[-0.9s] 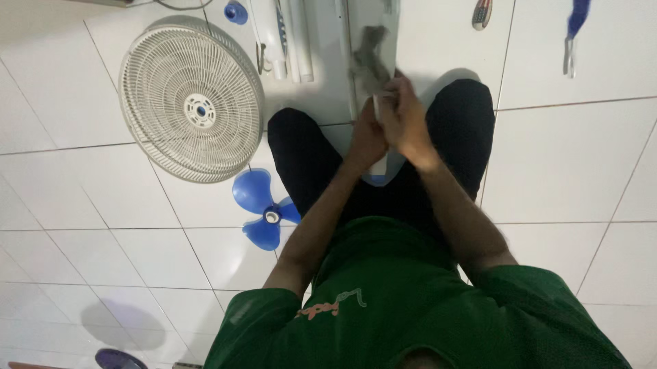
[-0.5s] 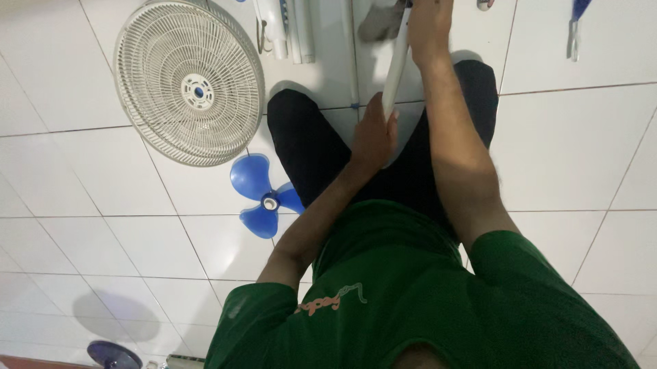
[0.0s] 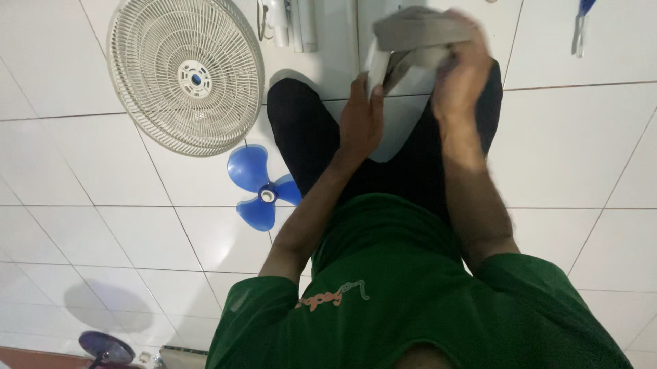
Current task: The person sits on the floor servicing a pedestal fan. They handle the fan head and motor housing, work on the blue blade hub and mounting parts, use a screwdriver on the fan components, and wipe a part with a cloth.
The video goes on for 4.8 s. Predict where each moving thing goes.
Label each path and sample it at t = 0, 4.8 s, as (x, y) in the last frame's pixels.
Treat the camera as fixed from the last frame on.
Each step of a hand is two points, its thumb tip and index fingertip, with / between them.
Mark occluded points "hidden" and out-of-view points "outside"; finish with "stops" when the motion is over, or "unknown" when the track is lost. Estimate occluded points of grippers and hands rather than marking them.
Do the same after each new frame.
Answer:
long white fan base bar: (377, 66) (427, 63)
grey wiping cloth: (419, 36) (428, 13)
left hand: (383, 89)/(367, 77) (412, 65)/(414, 85)
right hand: (461, 38)/(447, 18) (454, 0)/(443, 5)

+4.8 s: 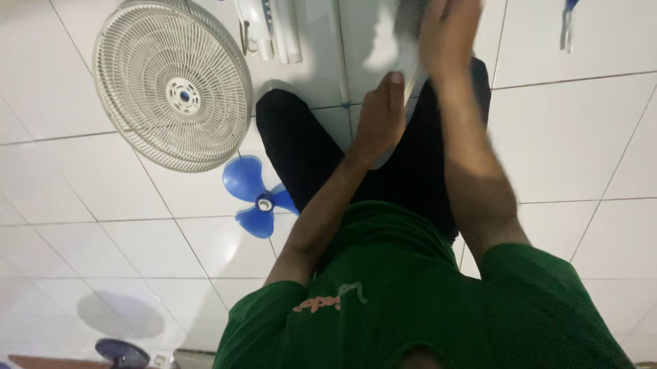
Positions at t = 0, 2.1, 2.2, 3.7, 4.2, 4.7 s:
long white fan base bar: (413, 70) (387, 54) (396, 52) (378, 99) (389, 99) (390, 66)
grey wiping cloth: (410, 21) (385, 112) (389, 97) hidden hidden hidden
right hand: (435, 7)/(425, 11) (403, 98)/(398, 109) (406, 89)/(397, 100) unknown

